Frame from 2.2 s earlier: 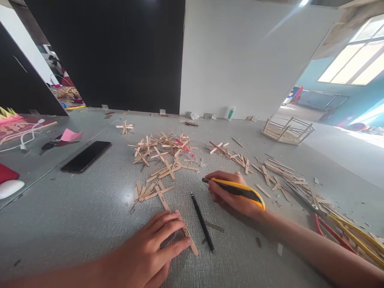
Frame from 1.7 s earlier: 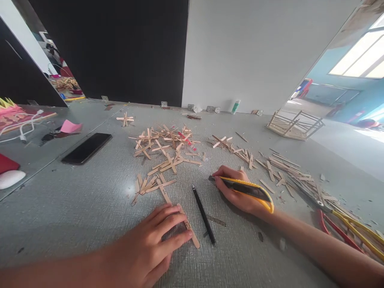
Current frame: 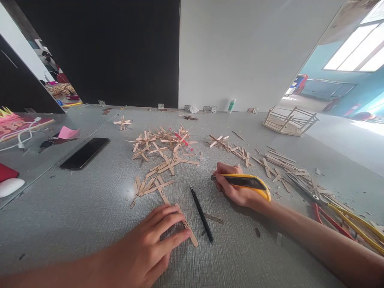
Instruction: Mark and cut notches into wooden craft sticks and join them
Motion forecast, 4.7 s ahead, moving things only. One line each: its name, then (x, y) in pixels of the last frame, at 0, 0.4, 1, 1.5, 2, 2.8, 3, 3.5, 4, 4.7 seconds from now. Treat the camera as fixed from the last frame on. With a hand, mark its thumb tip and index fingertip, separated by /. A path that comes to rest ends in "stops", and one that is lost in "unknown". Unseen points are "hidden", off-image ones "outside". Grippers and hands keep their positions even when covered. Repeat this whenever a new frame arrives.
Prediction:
yellow and black utility knife: (244, 182) (245, 185) (241, 183) (248, 185) (246, 183) (242, 227) (242, 229) (242, 229) (241, 233) (240, 245)
left hand: (162, 244)/(190, 236) (162, 244)/(191, 236) (163, 243)/(192, 236) (162, 243)/(191, 235) (162, 243)/(191, 238) (174, 252)/(197, 234) (177, 255)/(197, 237) (177, 255)/(198, 235) (177, 257)/(200, 234) (179, 261)/(200, 234)
right hand: (214, 174)/(222, 182) (215, 175)/(220, 182) (213, 173)/(220, 181) (216, 172)/(224, 182) (212, 175)/(215, 181) (196, 217)/(201, 224) (194, 213)/(202, 224) (194, 214)/(201, 226) (193, 214)/(202, 226) (192, 216)/(204, 233)

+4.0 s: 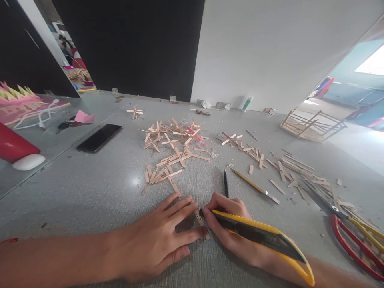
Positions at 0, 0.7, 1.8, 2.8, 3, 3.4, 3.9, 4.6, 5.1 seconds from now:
yellow and black utility knife: (257, 234) (254, 246) (256, 238) (258, 222) (257, 222) (250, 193) (245, 178) stops
black pen: (226, 184) (226, 184) (226, 184) (226, 184) (226, 184) (226, 184) (223, 192) (233, 207) (232, 206)
marked wooden craft stick: (200, 218) (200, 221) (198, 219) (200, 221) (200, 220) (200, 220) (203, 225) stops
left hand: (186, 247)/(211, 228) (187, 251)/(210, 229) (189, 250)/(204, 222) (182, 270)/(203, 228) (183, 270)/(204, 227) (181, 263)/(203, 229) (181, 273)/(204, 234) (182, 273)/(205, 232) (185, 264)/(205, 234)
right hand: (204, 209)/(212, 222) (204, 211)/(215, 229) (202, 209)/(211, 224) (206, 204)/(212, 214) (205, 204)/(210, 215) (241, 168)/(233, 168) (229, 177)/(216, 178) (197, 214)/(212, 220) (197, 209)/(216, 220)

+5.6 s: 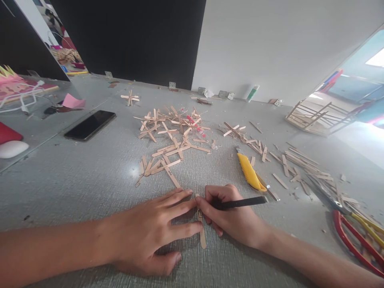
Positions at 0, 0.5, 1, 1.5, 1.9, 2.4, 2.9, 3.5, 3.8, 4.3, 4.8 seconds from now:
yellow and black utility knife: (249, 171) (249, 171) (249, 171) (249, 171) (249, 171) (249, 171) (249, 171) (249, 171) (249, 171) (249, 180) (290, 178)
black pen: (236, 204) (238, 205) (237, 204) (236, 203) (235, 203) (237, 204) (235, 203) (268, 166) (267, 160) hidden hidden
marked wooden craft stick: (200, 221) (201, 221) (201, 221) (201, 221) (201, 221) (201, 222) (201, 221) (201, 221) (199, 219) (199, 214) (198, 213)
left hand: (180, 262)/(202, 229) (180, 258)/(202, 229) (181, 259)/(202, 227) (181, 258)/(202, 228) (181, 259)/(201, 228) (180, 257)/(202, 227) (179, 259)/(202, 229) (172, 253)/(205, 230) (172, 252)/(202, 228) (174, 260)/(204, 228) (178, 258)/(204, 222)
right hand: (195, 204)/(214, 214) (197, 205)/(217, 215) (196, 202)/(215, 215) (196, 203)/(217, 216) (197, 203)/(217, 218) (197, 204)/(218, 217) (196, 203)/(220, 216) (253, 149)/(245, 152) (278, 147)/(262, 146) (247, 160)/(228, 160) (233, 164)/(235, 170)

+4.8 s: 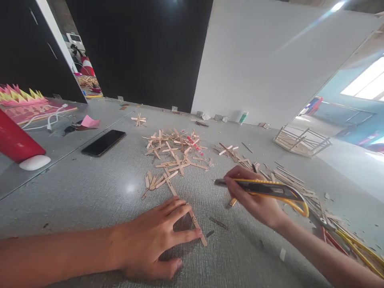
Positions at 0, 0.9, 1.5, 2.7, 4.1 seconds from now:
yellow and black utility knife: (264, 190) (243, 219) (246, 217) (241, 222) (242, 222)
right hand: (225, 180)/(227, 185) (199, 207)/(204, 216) (199, 207)/(207, 220) stops

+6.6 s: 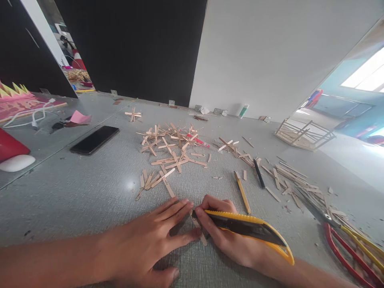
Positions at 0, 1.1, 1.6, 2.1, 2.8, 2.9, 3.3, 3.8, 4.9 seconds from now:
yellow and black utility knife: (245, 228) (254, 226) (253, 226) (256, 229) (244, 231) (244, 231) (243, 230) (242, 228) (243, 239)
marked wooden craft stick: (198, 226) (184, 222) (186, 233) (189, 220) (191, 218) stops
left hand: (172, 276)/(203, 233) (173, 223)/(172, 239) (174, 266)/(179, 276) (177, 273)/(194, 233) (180, 276)/(199, 225) (180, 275)/(199, 224) (179, 271)/(198, 224) (179, 276)/(198, 225) (180, 256)/(195, 223)
right hand: (197, 208)/(206, 226) (202, 202)/(211, 218) (201, 202)/(210, 218) (201, 209)/(210, 224) (195, 211)/(199, 220) (195, 211)/(200, 221) (194, 212)/(199, 220) (193, 210)/(201, 221) (194, 212)/(202, 225)

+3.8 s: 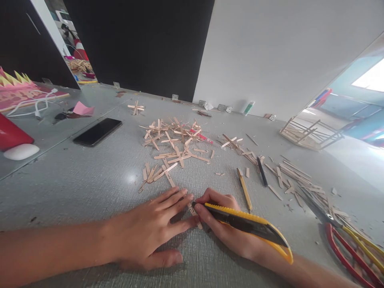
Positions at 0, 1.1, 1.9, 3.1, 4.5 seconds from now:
yellow and black utility knife: (245, 223) (245, 234) (248, 226) (248, 218) (241, 226)
left hand: (180, 266)/(200, 219) (182, 248)/(197, 217) (185, 259)/(199, 215) (180, 261)/(191, 223) (180, 242)/(188, 223)
right hand: (196, 205)/(203, 215) (196, 206)/(204, 219) (197, 200)/(207, 217) (206, 198)/(202, 208) (199, 208)/(200, 214)

